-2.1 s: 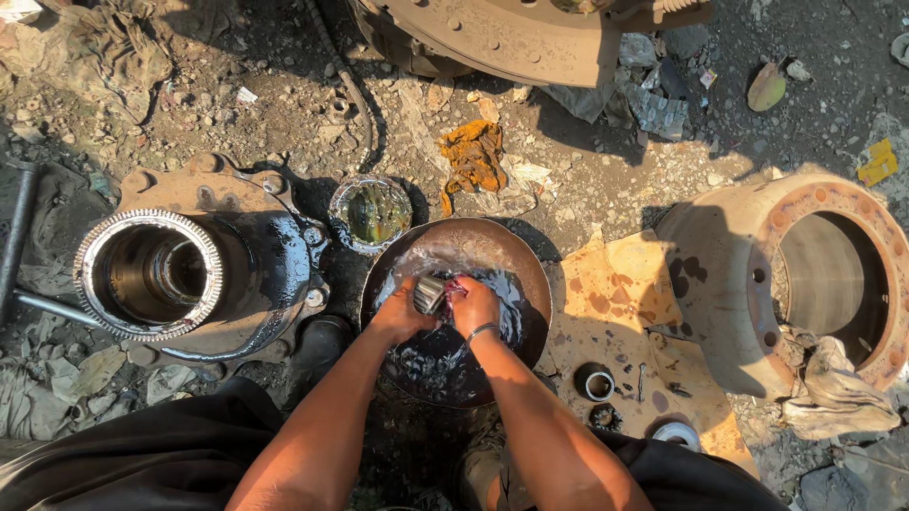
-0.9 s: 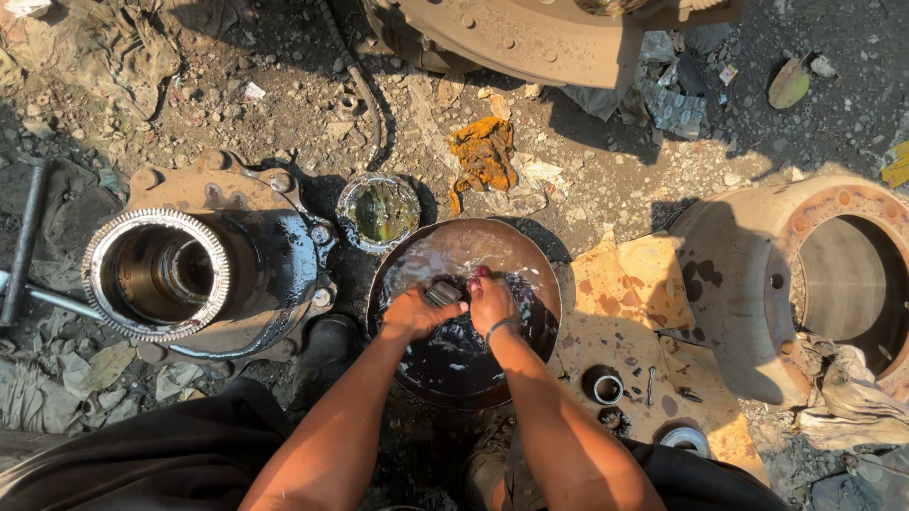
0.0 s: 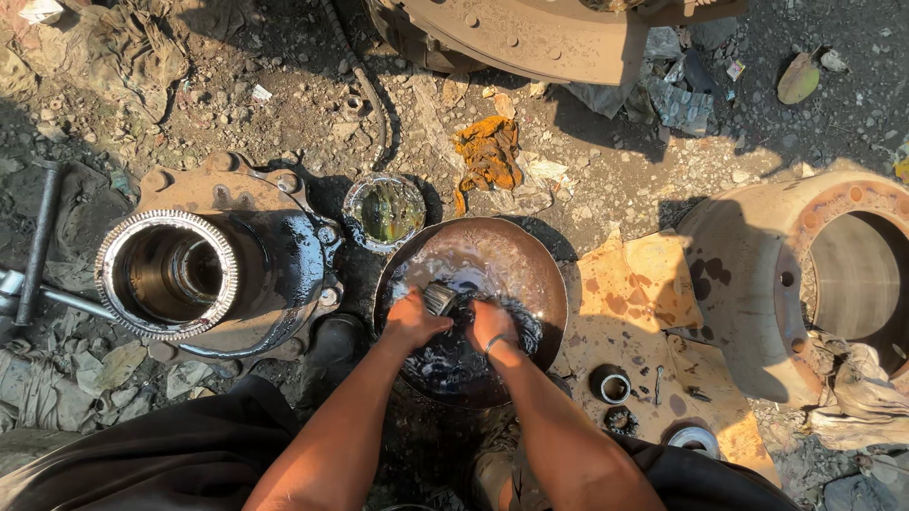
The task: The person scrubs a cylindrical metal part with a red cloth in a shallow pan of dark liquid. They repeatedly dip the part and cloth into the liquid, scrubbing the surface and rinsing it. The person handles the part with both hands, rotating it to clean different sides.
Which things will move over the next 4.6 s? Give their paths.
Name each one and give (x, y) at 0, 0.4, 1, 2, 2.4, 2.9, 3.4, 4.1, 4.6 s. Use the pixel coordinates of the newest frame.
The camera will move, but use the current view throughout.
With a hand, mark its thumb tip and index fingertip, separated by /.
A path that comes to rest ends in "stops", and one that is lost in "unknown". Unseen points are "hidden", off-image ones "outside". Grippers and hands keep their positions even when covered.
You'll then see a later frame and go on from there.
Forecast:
small red cloth: (479, 293) (479, 301) (457, 293) (454, 297) (453, 299) (462, 303) (472, 306) (425, 298) (430, 295)
left hand: (454, 324)/(414, 290) (459, 333)/(428, 290) (455, 332)/(434, 309) (444, 333)/(434, 311) (459, 343)/(429, 306) (462, 332)/(429, 299) (459, 328)/(421, 292) (454, 315)/(450, 300) (454, 324)/(451, 309)
right hand: (479, 323)/(474, 308) (482, 305)/(477, 299) (460, 282)/(459, 282) (444, 295)/(440, 292) (460, 285)/(463, 288) (479, 312)/(478, 293) (480, 320)/(479, 294) (422, 306)/(428, 290) (434, 318)/(434, 310)

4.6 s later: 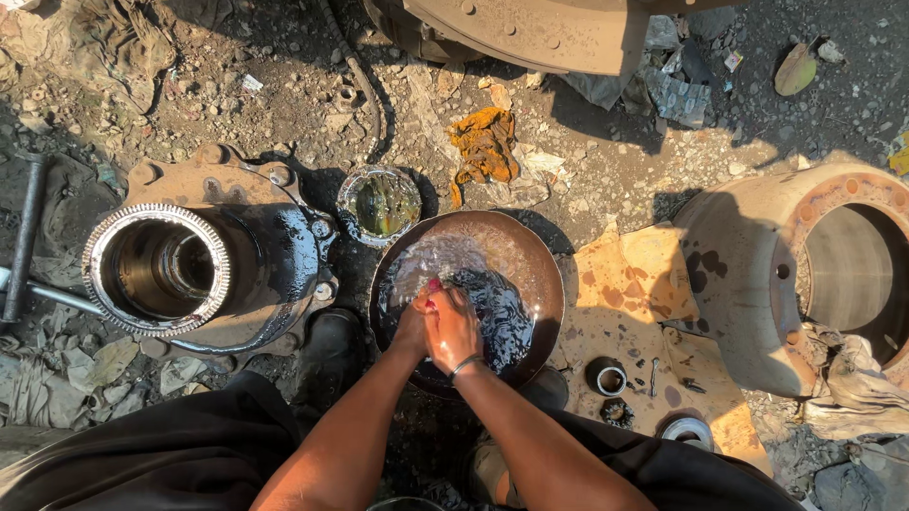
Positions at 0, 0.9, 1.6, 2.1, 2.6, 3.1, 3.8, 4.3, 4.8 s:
small red cloth: (433, 288) hidden hidden (437, 279) (438, 282) hidden hidden (476, 299) (466, 279)
left hand: (458, 317)/(454, 302) (461, 318)/(433, 297) (463, 323)/(429, 289) (448, 311)/(436, 296) (460, 319)/(439, 297) (455, 321)/(439, 299) (462, 318)/(432, 301) (459, 323)/(423, 293) (455, 335)/(429, 306)
right hand: (437, 311)/(437, 304) (487, 303)/(489, 296) (479, 300)/(491, 290) (437, 292)/(436, 281) (445, 286)/(440, 281) (437, 281)/(435, 275) (469, 335)/(467, 307) (481, 305)/(476, 298) (458, 280)/(458, 277)

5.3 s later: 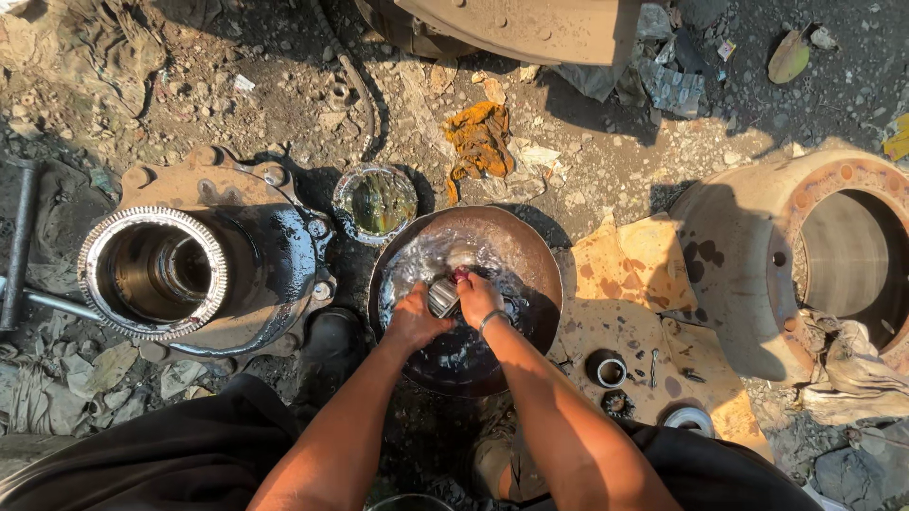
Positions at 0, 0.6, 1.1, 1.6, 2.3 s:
small red cloth: (462, 277) (479, 291) (460, 288) (453, 291) (460, 283)
left hand: (453, 326)/(422, 289) (441, 309)/(414, 275) stops
right hand: (461, 277)/(465, 277) (483, 304)/(482, 298) (457, 286)/(456, 283) (452, 284)/(450, 281) (450, 284)/(453, 276)

